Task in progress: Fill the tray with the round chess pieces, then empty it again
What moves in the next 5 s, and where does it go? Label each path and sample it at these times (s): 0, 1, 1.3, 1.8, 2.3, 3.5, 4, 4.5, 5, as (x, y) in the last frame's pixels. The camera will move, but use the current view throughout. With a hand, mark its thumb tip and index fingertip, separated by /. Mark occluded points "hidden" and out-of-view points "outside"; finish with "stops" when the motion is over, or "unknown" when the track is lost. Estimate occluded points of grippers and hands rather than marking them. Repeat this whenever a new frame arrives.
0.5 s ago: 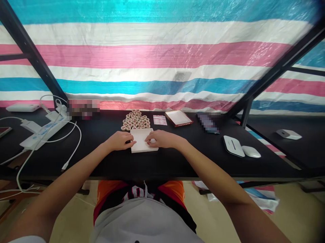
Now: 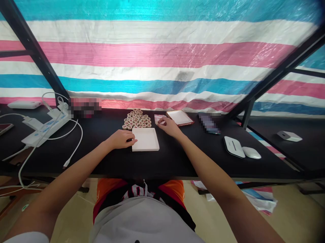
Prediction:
folded red-lined chessboard sheet: (159, 118) (159, 118) (159, 118) (159, 118) (162, 119) (157, 119) (148, 124) (147, 126) (146, 130)
left hand: (136, 140)/(134, 141) (122, 125)/(119, 130) (122, 125)/(120, 129) (122, 126)/(119, 131) (123, 126)/(121, 130) (129, 126)/(127, 131) (137, 126)/(138, 128) (140, 129)/(140, 133) (140, 129)/(137, 132)
right hand: (158, 124)/(159, 124) (158, 128)/(155, 123) (158, 128)/(156, 126) (160, 126)/(160, 122) (164, 123)/(164, 121) (161, 121)/(158, 120) (152, 125)/(152, 125) (150, 128)/(153, 124) (149, 130)/(147, 129)

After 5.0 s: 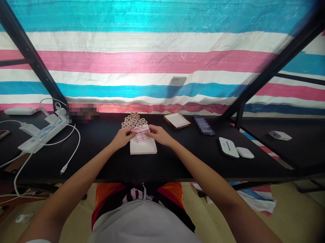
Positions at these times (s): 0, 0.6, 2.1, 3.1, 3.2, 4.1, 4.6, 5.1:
right hand: (145, 133)/(144, 132) (145, 134)/(145, 135) (151, 129)/(154, 124) (148, 132)/(146, 134) (148, 131)/(148, 136) (150, 134)/(157, 133) (149, 132)/(159, 135) (150, 133)/(160, 138)

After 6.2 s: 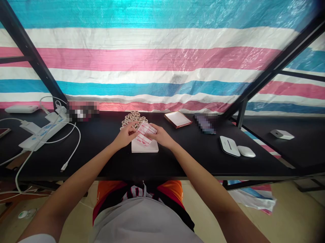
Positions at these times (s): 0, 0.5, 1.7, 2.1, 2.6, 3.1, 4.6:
folded red-lined chessboard sheet: (146, 133) (145, 139) (144, 142) stops
round wooden chess piece: (151, 125) (151, 125) (151, 125) (151, 125) (151, 125) (154, 127) (149, 133)
left hand: (139, 133)/(139, 123) (140, 140)/(142, 140) (139, 137)/(137, 141) (133, 133)/(134, 131) (134, 135)/(134, 137) (134, 136)/(131, 139) (134, 135)/(132, 139)
right hand: (145, 134)/(144, 128) (146, 133)/(145, 122) (156, 128)/(149, 126) (158, 130)/(154, 126) (154, 130)/(150, 124) (155, 128)/(154, 129) (153, 131)/(147, 127)

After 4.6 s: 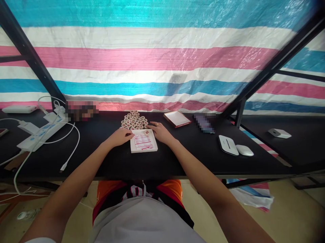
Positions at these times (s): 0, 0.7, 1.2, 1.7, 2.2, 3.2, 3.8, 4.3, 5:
round wooden chess piece: (146, 126) (146, 129) (143, 136) stops
round wooden chess piece: hidden hidden (147, 123) (147, 123) (147, 123) (147, 123) (146, 123) (146, 123) (153, 126)
left hand: (134, 135)/(131, 139) (134, 135)/(130, 139) (134, 135)/(130, 140) (134, 135)/(131, 139) (133, 133)/(132, 136) (132, 133)/(132, 132) stops
right hand: (152, 130)/(146, 126) (147, 132)/(145, 130) (144, 137)/(143, 138) (143, 138)/(143, 138) (147, 131)/(145, 131) (147, 127)/(144, 127) (151, 126)/(147, 124) (150, 130)/(146, 124) (155, 128)/(155, 128)

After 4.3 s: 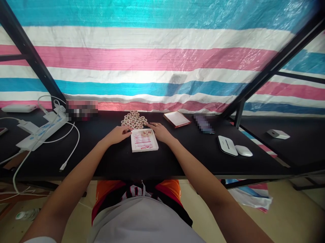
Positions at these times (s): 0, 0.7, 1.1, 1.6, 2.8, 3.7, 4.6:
white square tray: (144, 140) (144, 140) (144, 140) (137, 143) (142, 144) stops
round wooden chess piece: (146, 124) (152, 126) (152, 126) (148, 127) (139, 137) (139, 138) hidden
left hand: (132, 133)/(132, 132) (132, 133)/(132, 132) (132, 133)/(132, 132) (131, 133)/(131, 135) (133, 136)/(134, 138) (137, 138)/(136, 140) (141, 143)/(141, 143)
right hand: (150, 131)/(146, 124) (155, 128)/(155, 128) (154, 128)/(150, 125) (148, 128)/(148, 128) (139, 141)/(138, 139) (148, 139)/(145, 133) (149, 139)/(144, 132)

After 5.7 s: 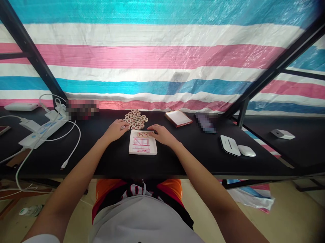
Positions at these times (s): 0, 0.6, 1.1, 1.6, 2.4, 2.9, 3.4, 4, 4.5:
round wooden chess piece: (122, 127) (122, 126) (130, 129) (134, 134) stops
round wooden chess piece: hidden (128, 127) hidden hidden (127, 127) (126, 128) (129, 129) (133, 137) (134, 138)
left hand: (129, 127)/(130, 126) (124, 129)/(125, 126) (133, 132)/(131, 131) (135, 137)/(134, 136) (126, 128)/(126, 127) (129, 130)/(126, 131) (133, 131)/(131, 129) (137, 140)/(137, 139) (134, 132)/(134, 134)

